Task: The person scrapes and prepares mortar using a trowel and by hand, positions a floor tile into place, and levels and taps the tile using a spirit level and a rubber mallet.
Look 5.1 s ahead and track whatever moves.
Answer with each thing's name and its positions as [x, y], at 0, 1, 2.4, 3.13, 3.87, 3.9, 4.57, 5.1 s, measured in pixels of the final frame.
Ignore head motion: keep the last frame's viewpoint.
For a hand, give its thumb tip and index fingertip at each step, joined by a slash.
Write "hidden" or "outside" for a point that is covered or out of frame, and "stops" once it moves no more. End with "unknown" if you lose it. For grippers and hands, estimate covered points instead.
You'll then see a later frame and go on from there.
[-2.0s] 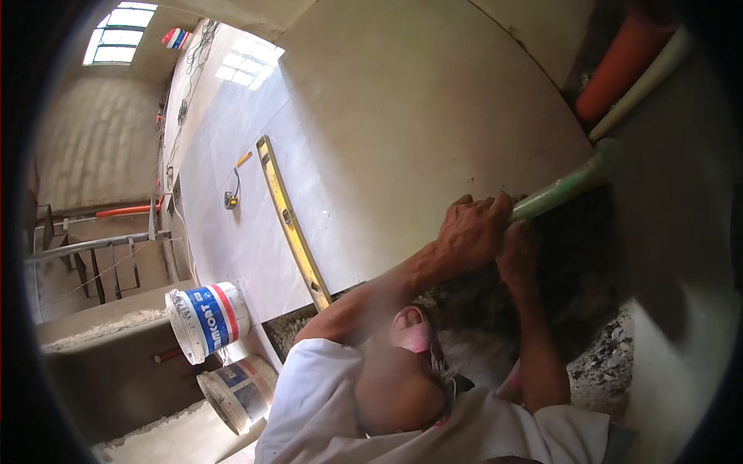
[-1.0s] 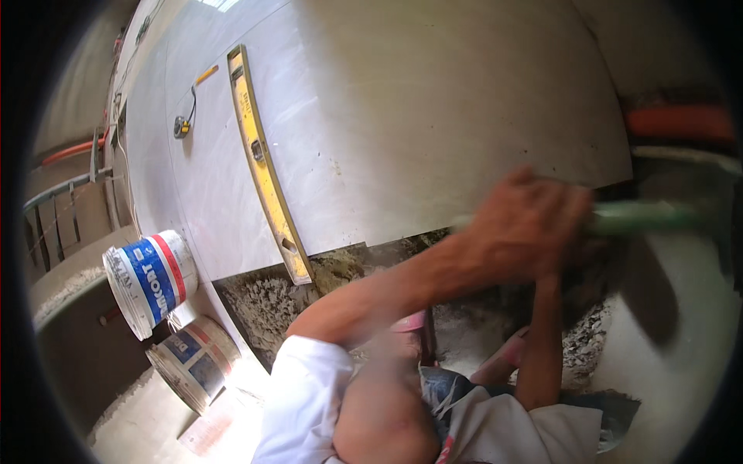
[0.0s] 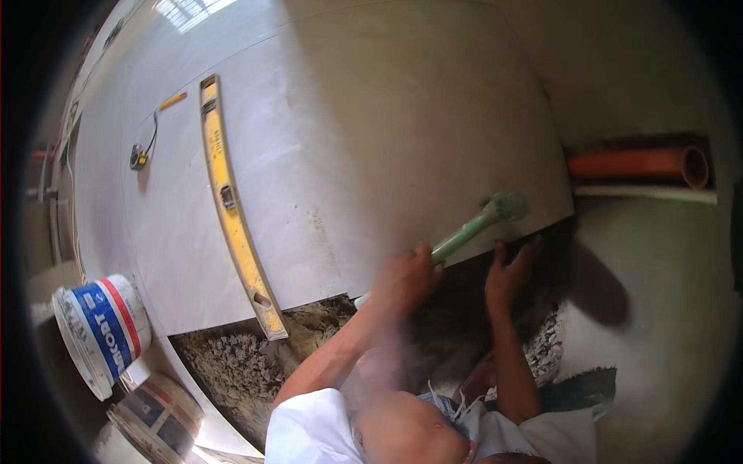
green rubber mallet: [470, 230] [426, 347] [184, 241] [159, 218] [170, 211] [172, 210] stops
large light grey floor tile: [424, 133] [424, 133] [431, 92] [431, 77] [460, 124] [465, 132] [430, 170] [419, 133]
left hand: [439, 264]/[422, 256] [383, 342]/[380, 324] [218, 271]/[208, 274] [195, 231]/[185, 241] [197, 229]/[186, 242] [197, 231]/[186, 245] [310, 223]/[296, 219] [322, 131]/[297, 133]
right hand: [503, 243]/[535, 238] [477, 253]/[500, 216] [501, 248]/[524, 214] [510, 154]/[525, 158] [553, 204]/[567, 202] [553, 203]/[567, 202] [547, 244]/[546, 246] [538, 240]/[539, 239]

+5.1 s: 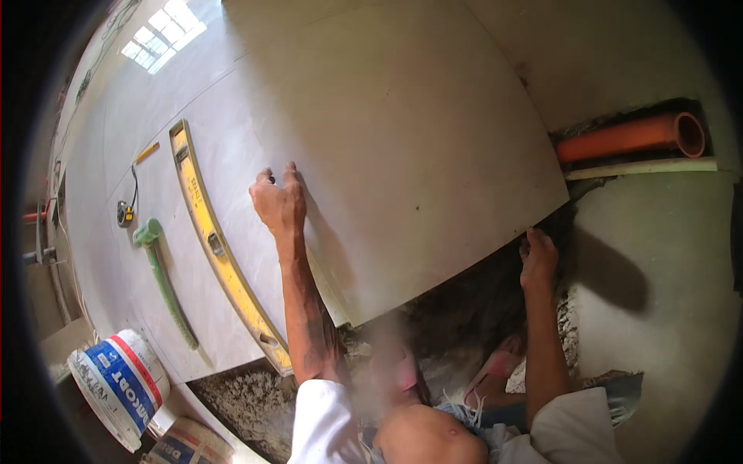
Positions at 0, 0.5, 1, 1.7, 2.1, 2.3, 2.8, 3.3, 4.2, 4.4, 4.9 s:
large light grey floor tile: [389, 145] [397, 135] [388, 140] [397, 136] [395, 135] [398, 140] [404, 134] [408, 135] [405, 136] [402, 137] [397, 141]
left hand: [288, 164]/[265, 171] [276, 144]/[263, 165] [288, 181]/[271, 196] [292, 181]/[286, 212] [287, 181]/[281, 213] [288, 181]/[276, 214] [284, 184]/[287, 219] [291, 182]/[278, 210] [295, 181]/[290, 217] [293, 180]/[287, 216] [279, 172]/[274, 202]
right hand: [529, 229]/[531, 227] [557, 206]/[557, 205] [570, 194]/[564, 199] [571, 192]/[564, 195] [564, 204]/[558, 200] [563, 207]/[557, 204] [569, 203]/[563, 200] [568, 209]/[562, 205] [559, 213]/[565, 198] [565, 199]/[559, 192] [560, 206]/[558, 200]

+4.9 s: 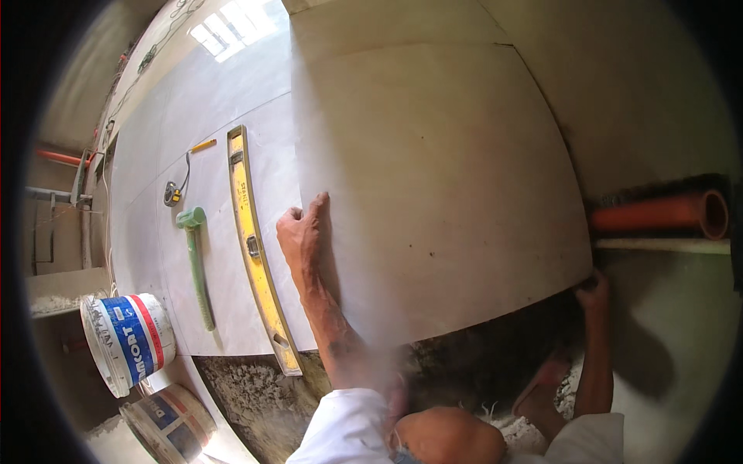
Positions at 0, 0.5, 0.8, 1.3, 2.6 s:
large light grey floor tile: [439, 183] [458, 179] [440, 178] [435, 203] [439, 179]
left hand: [323, 195]/[313, 220] [326, 183]/[321, 207] [320, 197]/[317, 221] [320, 192]/[324, 211] [445, 389]/[443, 363]
right hand: [586, 270]/[586, 263] [599, 265]/[605, 250] [600, 245]/[595, 239] [586, 266]/[580, 266] [515, 309]/[514, 290]

